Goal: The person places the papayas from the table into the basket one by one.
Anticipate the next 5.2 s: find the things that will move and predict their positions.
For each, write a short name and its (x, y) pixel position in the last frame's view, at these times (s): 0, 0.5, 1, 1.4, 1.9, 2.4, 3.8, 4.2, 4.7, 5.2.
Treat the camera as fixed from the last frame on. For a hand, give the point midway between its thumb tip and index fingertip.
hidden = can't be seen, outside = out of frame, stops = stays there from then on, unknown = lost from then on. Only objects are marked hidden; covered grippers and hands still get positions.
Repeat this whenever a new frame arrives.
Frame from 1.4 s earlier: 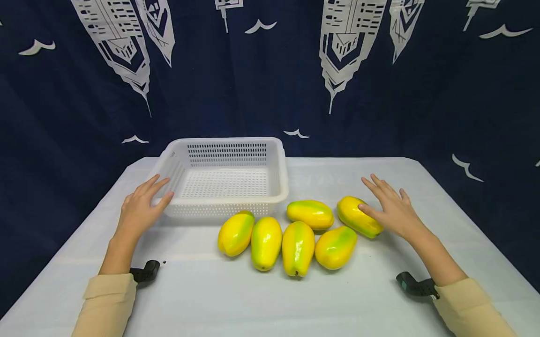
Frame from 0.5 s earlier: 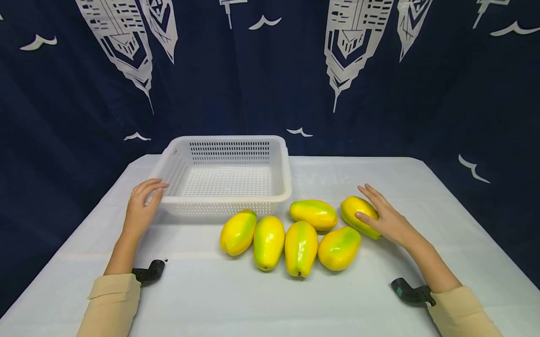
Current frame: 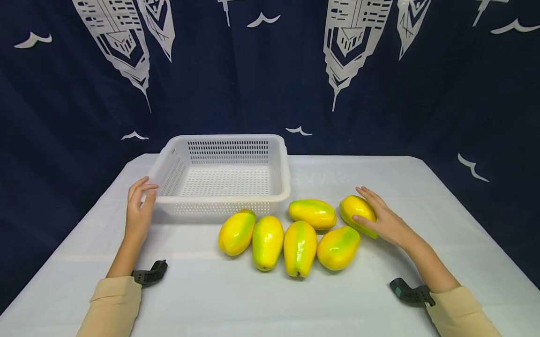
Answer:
yellow-green papaya: (360, 215) (360, 216) (360, 216) (360, 216) (359, 214) (359, 214) (362, 211) (361, 207) (358, 207) (355, 206)

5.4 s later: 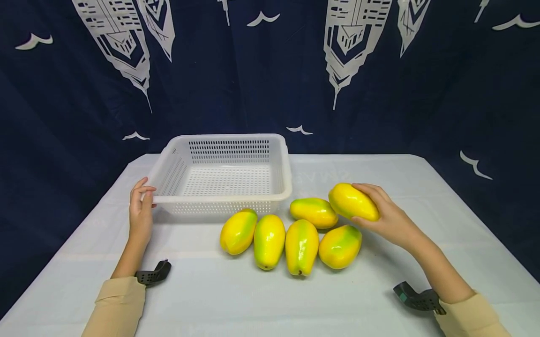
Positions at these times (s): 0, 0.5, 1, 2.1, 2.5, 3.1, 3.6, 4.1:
yellow-green papaya: (354, 203) (351, 200) (347, 201) (334, 208) (330, 211) (326, 211) (322, 211) (317, 206)
right hand: (358, 200) (357, 198) (353, 200) (340, 208) (337, 210) unknown

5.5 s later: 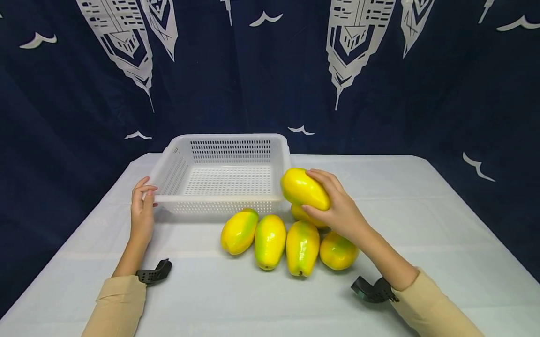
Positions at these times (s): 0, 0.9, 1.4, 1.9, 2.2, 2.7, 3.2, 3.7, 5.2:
yellow-green papaya: (305, 190) (296, 182) (289, 178) (283, 176) (280, 176) (275, 179) (272, 181) (269, 184) (267, 190)
right hand: (310, 189) (302, 181) (294, 177) (292, 173) (289, 173) (283, 174) (278, 174) (273, 178) (272, 185)

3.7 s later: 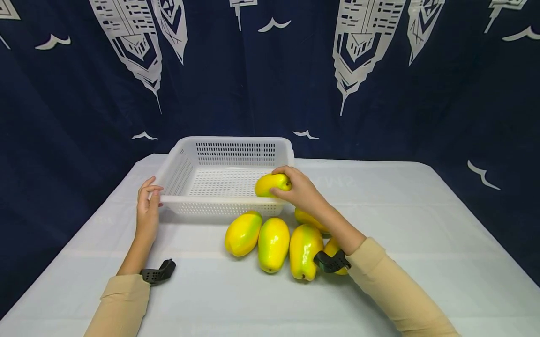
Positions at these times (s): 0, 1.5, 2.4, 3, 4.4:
right hand: (278, 181) (276, 187) (277, 187) (282, 181) (290, 174)

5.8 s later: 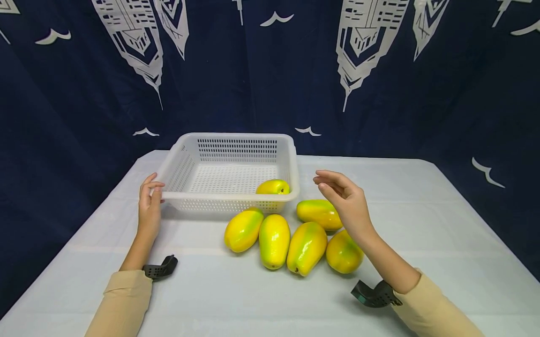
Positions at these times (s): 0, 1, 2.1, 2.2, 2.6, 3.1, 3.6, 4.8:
right hand: (324, 179) (343, 196) (357, 216) (358, 218) (358, 223) (359, 228) (357, 234) (359, 241)

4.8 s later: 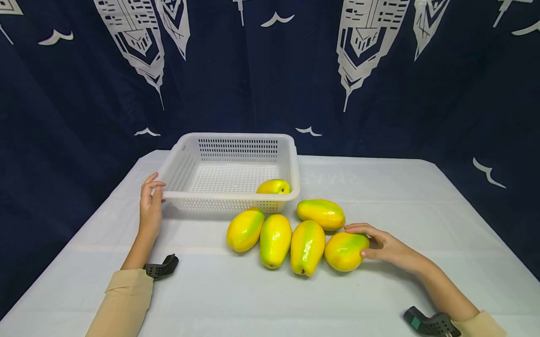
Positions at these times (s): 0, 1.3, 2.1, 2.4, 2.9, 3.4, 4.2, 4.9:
yellow-green papaya: (347, 252) (348, 256) (351, 259) (351, 258) (353, 257) (354, 255) (353, 247) (352, 240)
right hand: (359, 241) (360, 248) (363, 246) (364, 245) (365, 244) (367, 241) (367, 233) (368, 227)

